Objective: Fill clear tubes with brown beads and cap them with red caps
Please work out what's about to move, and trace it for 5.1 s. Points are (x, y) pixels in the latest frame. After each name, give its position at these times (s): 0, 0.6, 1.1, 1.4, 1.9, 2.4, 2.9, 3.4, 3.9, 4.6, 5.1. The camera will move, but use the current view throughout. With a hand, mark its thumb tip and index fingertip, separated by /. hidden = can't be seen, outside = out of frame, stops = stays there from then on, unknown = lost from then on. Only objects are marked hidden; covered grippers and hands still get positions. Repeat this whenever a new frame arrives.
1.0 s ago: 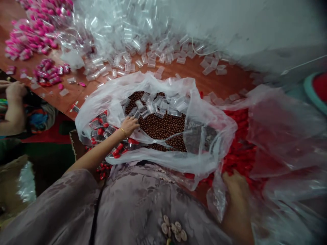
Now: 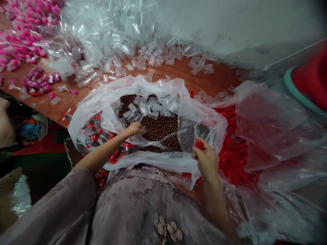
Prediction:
clear plastic tube: (143, 129) (155, 127) (157, 126) (157, 129) (158, 135) (159, 133) (159, 135) (160, 138) (158, 141) (163, 152) (137, 147)
red cap: hidden (161, 124) (179, 134) (176, 130) (169, 136) (173, 129) (166, 132) (167, 135) (161, 138) (169, 152) (141, 148)
left hand: (144, 131)/(142, 132) (157, 129)/(156, 129) (163, 131)/(163, 125) (162, 133)/(161, 128) (161, 137)/(162, 137) (164, 138)/(162, 132) (166, 141)/(164, 135) (170, 143)/(167, 138) (161, 144)/(160, 142) (164, 155)/(166, 153) (139, 150)/(137, 150)

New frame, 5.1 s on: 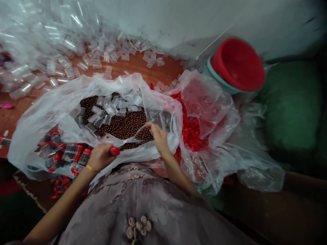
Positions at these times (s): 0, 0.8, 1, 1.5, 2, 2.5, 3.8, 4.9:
clear plastic tube: hidden (105, 119) (110, 119) (112, 127) (124, 122) (129, 124) (128, 127) (128, 132)
red cap: hidden (189, 136) (171, 130) (148, 132) (128, 119) (145, 120) (143, 123) (136, 130)
left hand: (113, 154)/(111, 155) (106, 124)/(109, 123) (108, 121)/(111, 121) (114, 129)/(111, 130) (126, 126)/(126, 125) (132, 128)/(133, 124) (130, 130)/(132, 125) (128, 138)/(130, 134)
right hand: (152, 125)/(145, 124) (191, 131)/(188, 128) (168, 130)/(167, 129) (144, 132)/(144, 130) (128, 119)/(127, 120) (141, 120)/(141, 120) (140, 123)/(140, 120) (128, 136)/(128, 129)

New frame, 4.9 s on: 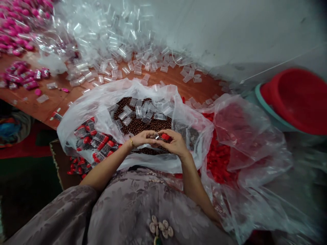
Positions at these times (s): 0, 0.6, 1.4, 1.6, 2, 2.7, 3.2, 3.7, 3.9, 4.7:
clear plastic tube: (157, 137) (155, 134) (155, 134) (155, 136) (156, 141) (152, 152) (95, 144) hidden hidden hidden
red cap: (166, 137) (173, 129) (160, 131) (161, 135) (161, 139) (156, 154) (99, 143) hidden hidden hidden
clear plastic tube: hidden hidden hidden hidden hidden hidden hidden (140, 119) (146, 120) (150, 125)
left hand: (157, 142)/(157, 140) (156, 139)/(158, 134) (159, 138)/(157, 136) (162, 138)/(159, 138) (158, 148)/(158, 145) (154, 162)/(155, 159) (102, 146)/(97, 142) (141, 125)/(142, 123) (146, 122)/(146, 119) unknown
right hand: (156, 141)/(157, 134) (165, 130)/(165, 129) (163, 136)/(159, 127) (161, 141)/(158, 129) (172, 135)/(165, 131) (158, 139)/(151, 131) (208, 154)/(209, 152) (205, 157)/(208, 160) unknown

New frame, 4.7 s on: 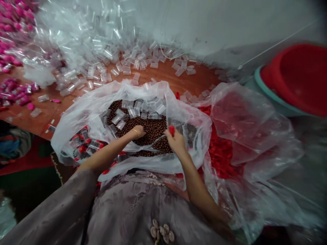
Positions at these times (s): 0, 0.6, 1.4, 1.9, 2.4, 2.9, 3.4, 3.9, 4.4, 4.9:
clear plastic tube: (144, 127) (148, 130) (149, 133) (152, 137) (154, 138) (157, 142) (159, 149) (150, 157) (98, 148) hidden
red cap: (172, 129) (172, 126) (162, 128) (159, 135) (160, 136) (161, 140) (163, 149) (154, 158) (103, 145) hidden
right hand: (169, 131)/(168, 133) (165, 127)/(163, 128) (163, 130)/(160, 130) (162, 133)/(158, 131) (163, 134)/(156, 131) (166, 136)/(159, 134) (170, 128)/(156, 130) (155, 141)/(148, 133) (213, 154)/(215, 148) (227, 153)/(224, 151)

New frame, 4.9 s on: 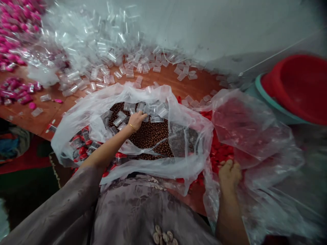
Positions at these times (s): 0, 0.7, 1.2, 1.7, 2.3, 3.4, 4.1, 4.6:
clear plastic tube: (146, 118) (145, 121) (135, 132) (148, 132) (150, 132) (150, 139) (151, 140) (153, 150)
red cap: (223, 163) (160, 130) (164, 126) (153, 127) (161, 131) (165, 134) (157, 137) (157, 149)
left hand: (142, 118)/(147, 115) (142, 125)/(141, 122) (138, 134)/(135, 134) (150, 135)/(148, 134) (151, 135)/(152, 131) (151, 143)/(154, 139) (156, 144)/(156, 141) (155, 156)/(154, 153)
right hand: (227, 159)/(224, 157) (162, 132)/(158, 131) (164, 127)/(163, 128) (154, 126)/(151, 127) (163, 133)/(159, 131) (157, 136)/(158, 137) (157, 142)/(154, 132) (167, 134)/(158, 135)

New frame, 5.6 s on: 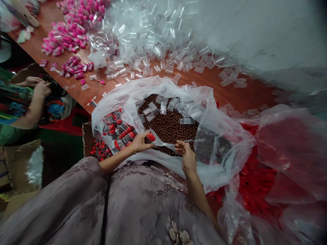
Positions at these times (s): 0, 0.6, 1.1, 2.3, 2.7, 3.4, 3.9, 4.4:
clear plastic tube: (147, 139) (113, 125) hidden hidden hidden hidden hidden hidden
red cap: (151, 137) (116, 121) hidden hidden hidden hidden hidden hidden
clear plastic tube: hidden hidden hidden (176, 135) (166, 130) (178, 134) (181, 133) (171, 134)
red cap: hidden hidden hidden hidden hidden (252, 194) (224, 154) (185, 131)
left hand: (155, 145)/(154, 141) (115, 127)/(113, 120) (135, 126)/(135, 120) (177, 137)/(175, 133) (168, 131)/(165, 128) (179, 137)/(180, 136) (179, 136)/(181, 132) (172, 138)/(173, 135)
right hand: (188, 143)/(177, 142) (171, 149)/(174, 148) (175, 144)/(174, 144) (177, 137)/(177, 133) (196, 134)/(200, 125) (252, 194)/(250, 190) (218, 152)/(216, 150) (186, 134)/(185, 133)

